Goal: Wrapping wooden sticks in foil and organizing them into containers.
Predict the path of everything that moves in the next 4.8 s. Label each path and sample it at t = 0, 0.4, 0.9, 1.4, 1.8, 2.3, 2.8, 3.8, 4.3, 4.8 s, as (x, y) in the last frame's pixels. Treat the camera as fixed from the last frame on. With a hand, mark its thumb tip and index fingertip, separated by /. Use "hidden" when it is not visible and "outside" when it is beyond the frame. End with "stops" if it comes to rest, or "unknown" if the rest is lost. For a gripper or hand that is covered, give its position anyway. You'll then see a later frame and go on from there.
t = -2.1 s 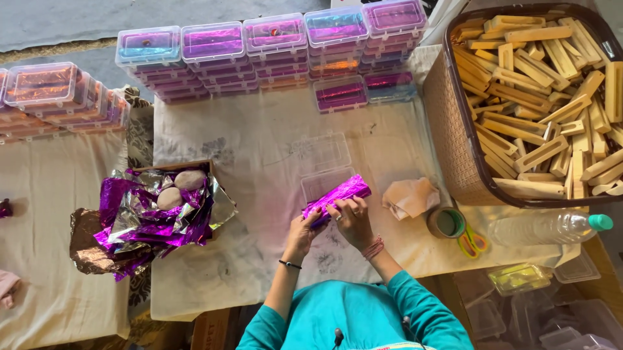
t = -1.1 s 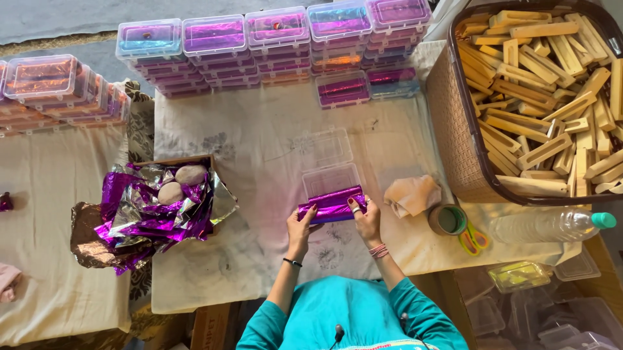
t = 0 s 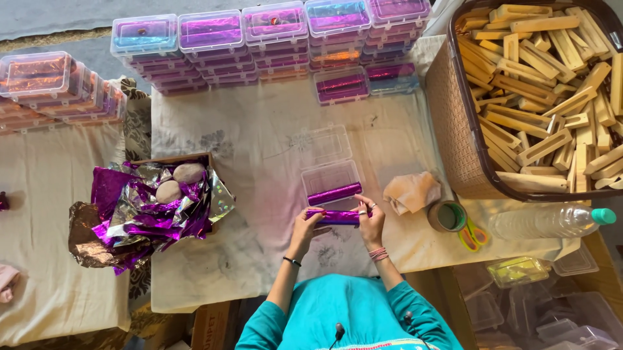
purple foil-wrapped stick: (334, 217) (333, 219) (337, 229) (339, 191) (333, 172) (330, 171) (331, 176) stops
left hand: (321, 213)/(322, 210) (313, 213)/(315, 212) (320, 236)/(328, 227) (312, 192)/(322, 185) (313, 179)/(320, 169) (318, 182)/(320, 170) (313, 186)/(309, 172) (312, 189)/(310, 182) (310, 189)/(308, 179) (277, 157)/(280, 154)
right hand: (361, 203)/(356, 196) (352, 209)/(345, 211) (354, 230)/(346, 222) (357, 197)/(349, 187) (351, 174)/(343, 163) (350, 167)/(343, 162) (361, 170)/(359, 157) (353, 184)/(356, 168) (352, 183)/(354, 164) (372, 193)/(369, 187)

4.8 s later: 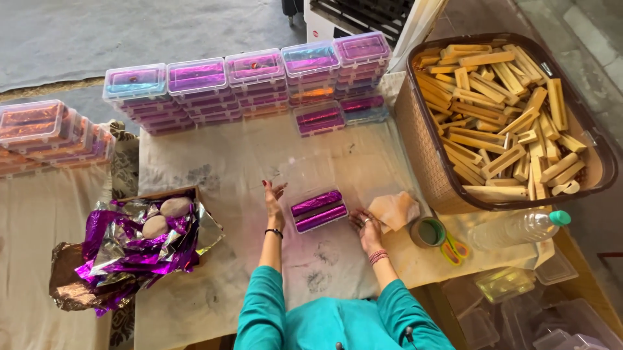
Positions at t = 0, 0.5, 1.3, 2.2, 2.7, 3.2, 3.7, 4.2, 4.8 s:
purple foil-wrapped stick: (321, 218) (321, 218) (335, 221) (331, 215) (301, 186) (282, 151) (281, 139) stops
purple foil-wrapped stick: (315, 203) (315, 203) (331, 207) (327, 203) (297, 174) (278, 140) (278, 128) stops
clear plastic hinged box: (318, 209) (324, 206) (332, 212) (328, 207) (298, 178) (279, 144) (278, 130) stops
left hand: (268, 184)/(270, 182) (317, 224)/(317, 206) (315, 221)/(308, 210) (336, 235)/(330, 210) (301, 195)/(303, 179) (282, 158)/(285, 144) (281, 146)/(283, 134) (287, 157)/(281, 139) (307, 214)/(288, 194)
right hand: (362, 214)/(358, 208) (367, 214)/(361, 209) (356, 220)/(352, 220) (348, 212)/(343, 224) (349, 221)/(345, 227) (349, 218)/(344, 226) (350, 225)/(344, 233) stops

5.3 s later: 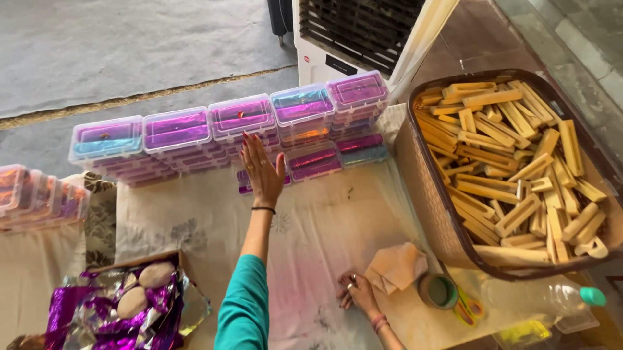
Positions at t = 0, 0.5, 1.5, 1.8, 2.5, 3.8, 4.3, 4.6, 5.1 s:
left hand: (282, 153)/(254, 136) (285, 187)/(270, 164) (275, 185)/(277, 169) (300, 242)/(289, 223) (354, 347)/(351, 346) (327, 308)/(337, 318) stops
right hand: (344, 278)/(340, 280) (344, 277)/(339, 280) (345, 274)/(339, 276) (341, 271)/(337, 274) (331, 298)/(329, 293) (433, 145)/(453, 124) (438, 137)/(442, 127) (444, 147)/(449, 137) (479, 131)/(492, 116)

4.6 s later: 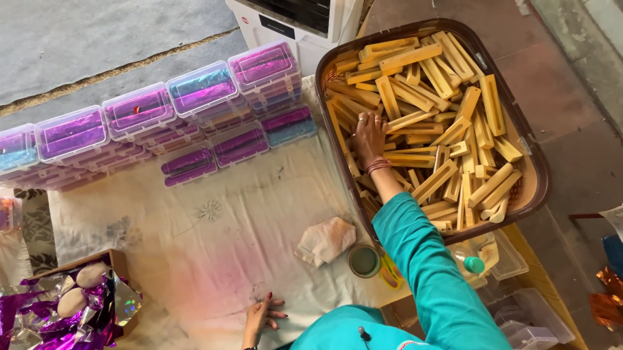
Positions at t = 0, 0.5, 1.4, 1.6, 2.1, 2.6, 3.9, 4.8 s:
handful of wooden sticks: hidden (391, 87) (372, 121) (377, 142) (371, 135) (371, 135) hidden hidden
left hand: (269, 295)/(282, 302) (268, 292)/(280, 301) (271, 292)/(284, 298) (269, 293)/(283, 299) (266, 295)/(280, 299) (266, 298)/(280, 307) (269, 295)/(282, 299) (275, 306)/(286, 303)
right hand: (361, 124)/(365, 112) (397, 100)/(406, 83) (390, 141)/(387, 120) (393, 164)/(386, 149) (420, 104)/(445, 78) (431, 77)/(471, 42) (400, 172)/(401, 143) (405, 187)/(428, 179)

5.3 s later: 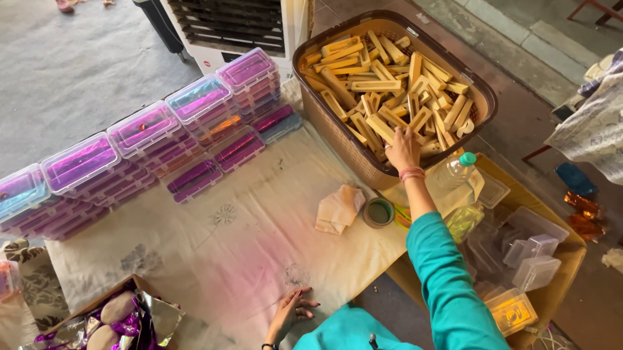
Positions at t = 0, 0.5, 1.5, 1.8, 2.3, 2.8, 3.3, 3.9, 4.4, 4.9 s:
pale pink cloth: (340, 209) (340, 209) (340, 209) (340, 209) (333, 217) (324, 228) (315, 214) (312, 233) (380, 140) (373, 131)
slotted wooden stick: (383, 130) (379, 129) (264, 281) (247, 283) (254, 277) (250, 279) (240, 286) (242, 283) stops
slotted wooden stick: hidden (389, 124) (281, 253) (303, 248) (304, 242) (304, 242) (304, 242) (299, 217) (402, 114) (402, 114)
slotted wooden stick: hidden hidden (377, 123) (377, 123) (377, 123) (377, 123) (377, 123) (377, 123) (375, 115) (357, 106)
left hand: (298, 290)/(309, 289) (298, 290)/(311, 288) (262, 286)/(274, 278) (243, 291)/(255, 279) (247, 286)/(260, 282) (249, 286)/(258, 291) (251, 286)/(255, 282) (250, 284)/(256, 280) stops
right hand: (388, 140)/(396, 126) (384, 142)/(398, 128) (276, 261)/(277, 263) (308, 242)/(308, 237) (328, 231)/(329, 214) (328, 229)/(329, 222) (331, 203)/(332, 199) (307, 235)/(312, 229) (376, 132)/(385, 133) (368, 126)/(373, 124)

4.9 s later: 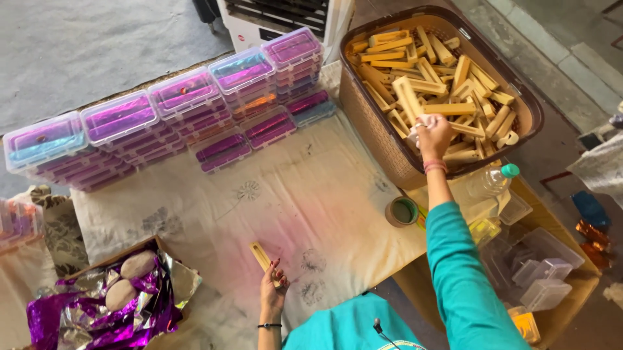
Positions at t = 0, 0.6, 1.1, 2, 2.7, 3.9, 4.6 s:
pale pink cloth: (421, 129) (340, 221) (260, 266) (260, 248) (255, 271) (260, 260) (269, 235)
slotted wooden stick: (265, 262) (271, 266) (272, 237) (264, 228) (270, 236) (272, 236) (274, 241)
slotted wooden stick: (409, 101) (316, 208) (311, 227) stops
left hand: (272, 264)/(278, 260) (269, 267)/(283, 259) (257, 255)/(269, 252) (251, 252)/(262, 235) (267, 255)/(276, 249) (270, 259)/(278, 250) (271, 254)/(277, 243)
right hand: (415, 124)/(420, 122) (340, 209)/(347, 202) (274, 283)/(259, 267) (281, 255)/(262, 235) (282, 277)/(265, 261) (282, 276)/(271, 254) (286, 250)/(274, 229)

